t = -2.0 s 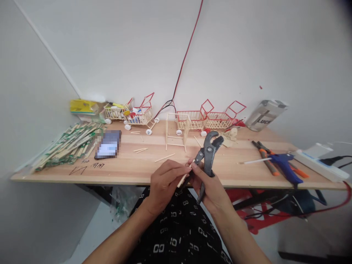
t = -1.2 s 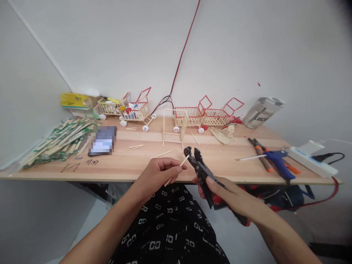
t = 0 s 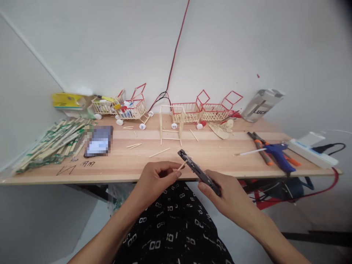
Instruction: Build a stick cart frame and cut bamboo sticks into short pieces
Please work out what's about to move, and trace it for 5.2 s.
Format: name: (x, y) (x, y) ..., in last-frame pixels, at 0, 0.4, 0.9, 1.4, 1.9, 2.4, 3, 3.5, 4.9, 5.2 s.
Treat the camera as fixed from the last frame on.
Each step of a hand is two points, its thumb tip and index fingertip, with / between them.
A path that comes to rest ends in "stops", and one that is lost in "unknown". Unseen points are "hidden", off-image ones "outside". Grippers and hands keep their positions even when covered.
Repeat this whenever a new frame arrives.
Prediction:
black cutting pliers: (198, 172) (201, 177) (211, 180) (217, 184) (215, 186) (214, 187) (226, 185) (215, 186) (214, 189) (216, 186)
short bamboo stick: (180, 168) (183, 173) (196, 173) (201, 177) (200, 172) (200, 174) (179, 170) (164, 152) (152, 154) (172, 174)
short bamboo stick: (159, 153) (159, 153) (159, 153) (159, 153) (159, 153) (159, 153) (159, 153) (159, 153) (153, 153) (174, 173)
left hand: (182, 172)/(184, 168) (183, 178)/(188, 173) (194, 177)/(201, 174) (201, 179)/(210, 180) (198, 174)/(203, 179) (201, 176)/(206, 179) (183, 168)/(184, 173) (159, 153)/(161, 155) (157, 158)/(157, 160) (178, 179)/(178, 179)
right hand: (198, 183)/(206, 190) (200, 190)/(208, 192) (211, 190)/(214, 200) (215, 193)/(222, 211) (217, 190)/(217, 211) (217, 191)/(211, 209) (230, 185)/(220, 207) (219, 187)/(212, 211) (217, 188)/(210, 211) (220, 186)/(209, 208)

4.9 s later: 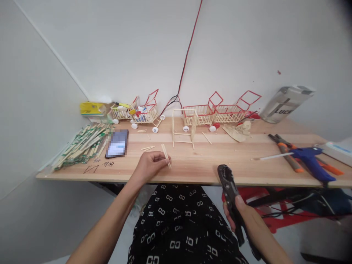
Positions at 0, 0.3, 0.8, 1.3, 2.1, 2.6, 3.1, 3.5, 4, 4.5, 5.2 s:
black cutting pliers: (231, 194) (233, 191) (235, 170) (231, 171) (239, 132) (230, 95) (225, 85) (228, 135) (223, 147) (219, 143) (219, 143)
short bamboo stick: (165, 155) (185, 176) (214, 195) (216, 198) (204, 145) (182, 110) (184, 103) (175, 138) (182, 139) (179, 130) (181, 115)
short bamboo stick: (167, 155) (189, 175) (218, 196) (221, 199) (207, 142) (186, 98) (188, 96) (178, 125) (184, 127) (180, 119) (181, 107)
left hand: (171, 160)/(170, 161) (192, 181)/(191, 182) (222, 205)/(222, 205) (225, 207)/(224, 207) (195, 148)/(193, 151) (174, 102)/(170, 110) (175, 98)/(171, 107) (167, 129)/(165, 137) (174, 130)/(171, 139) (169, 123)/(168, 131) (170, 110)/(169, 117)
right hand: (234, 194)/(227, 218) (238, 191)/(226, 214) (218, 179)/(219, 187) (215, 182)/(220, 190) (217, 140)/(218, 147) (215, 102)/(214, 111) (213, 94)/(210, 106) (222, 140)/(230, 140) (216, 153)/(226, 141) (229, 138)/(229, 137) (198, 109)/(198, 111)

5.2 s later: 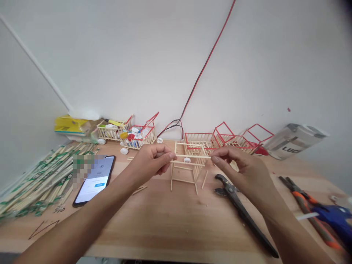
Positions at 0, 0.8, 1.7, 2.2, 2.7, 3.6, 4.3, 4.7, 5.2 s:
short bamboo stick: (190, 163) (182, 158) (184, 160) (181, 163) (193, 145) stops
short bamboo stick: (193, 157) (192, 153) (190, 151) stops
left hand: (175, 154)/(172, 162) (172, 150)/(168, 157) (174, 152)/(172, 156) (172, 154)/(167, 159) (181, 139)/(177, 145) (181, 138)/(177, 144) (176, 144)/(175, 148) stops
right hand: (214, 158)/(212, 159) (210, 153)/(208, 154) (212, 153)/(210, 156) (218, 154)/(215, 157) (212, 147)/(209, 143) (206, 146)/(205, 148) (207, 149)/(207, 151) (206, 149)/(206, 151) (211, 146)/(209, 150)

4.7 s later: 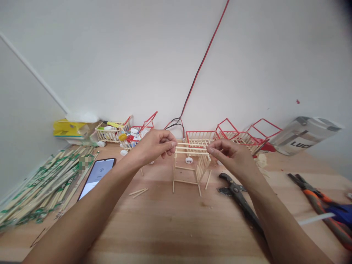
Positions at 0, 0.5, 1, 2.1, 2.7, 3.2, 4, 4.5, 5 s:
short bamboo stick: (192, 145) (192, 144) (193, 145) (216, 185) (193, 220) (172, 239) stops
short bamboo stick: (191, 152) (191, 152) (191, 152) (209, 177) (190, 206) (184, 191) (186, 187) stops
left hand: (176, 144)/(176, 148) (175, 143)/(175, 147) (176, 137)/(178, 140) (200, 181)/(197, 188) (184, 207)/(185, 208) (165, 197)/(167, 193) (170, 184)/(172, 187) stops
right hand: (208, 149)/(208, 151) (213, 145)/(211, 149) (220, 143)/(216, 147) (232, 174)/(226, 170) (203, 210)/(201, 213) (206, 195)/(203, 196) (208, 190)/(203, 190) stops

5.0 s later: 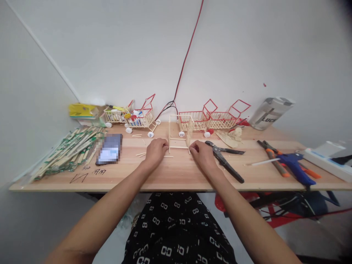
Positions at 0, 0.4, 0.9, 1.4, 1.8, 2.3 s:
short bamboo stick: (166, 156) (166, 156) (166, 156) (166, 157) (168, 158) (182, 159)
short bamboo stick: (179, 147) (181, 148) (180, 148) (167, 157) (169, 155) (183, 157)
left hand: (166, 147)/(168, 149) (172, 148)/(172, 150) (169, 148)/(168, 151) (155, 156)/(158, 160) (165, 163)/(165, 162) (167, 164)/(172, 160)
right hand: (193, 148)/(191, 150) (195, 148)/(192, 151) (196, 149)/(193, 151) (196, 149)/(193, 151) (191, 149)/(186, 151) (181, 158)/(184, 164)

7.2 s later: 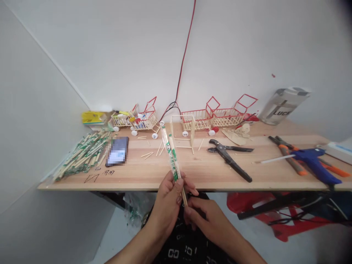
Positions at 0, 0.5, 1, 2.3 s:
bamboo chopsticks in green-printed wrappers: (173, 163) (174, 172) (193, 177) (201, 193)
left hand: (184, 177)/(185, 176) (180, 189)/(183, 193) (191, 199)/(194, 203) (193, 206)/(198, 216)
right hand: (186, 206)/(188, 221) (206, 187)/(200, 198) (203, 160)/(189, 170) (210, 164)/(203, 171)

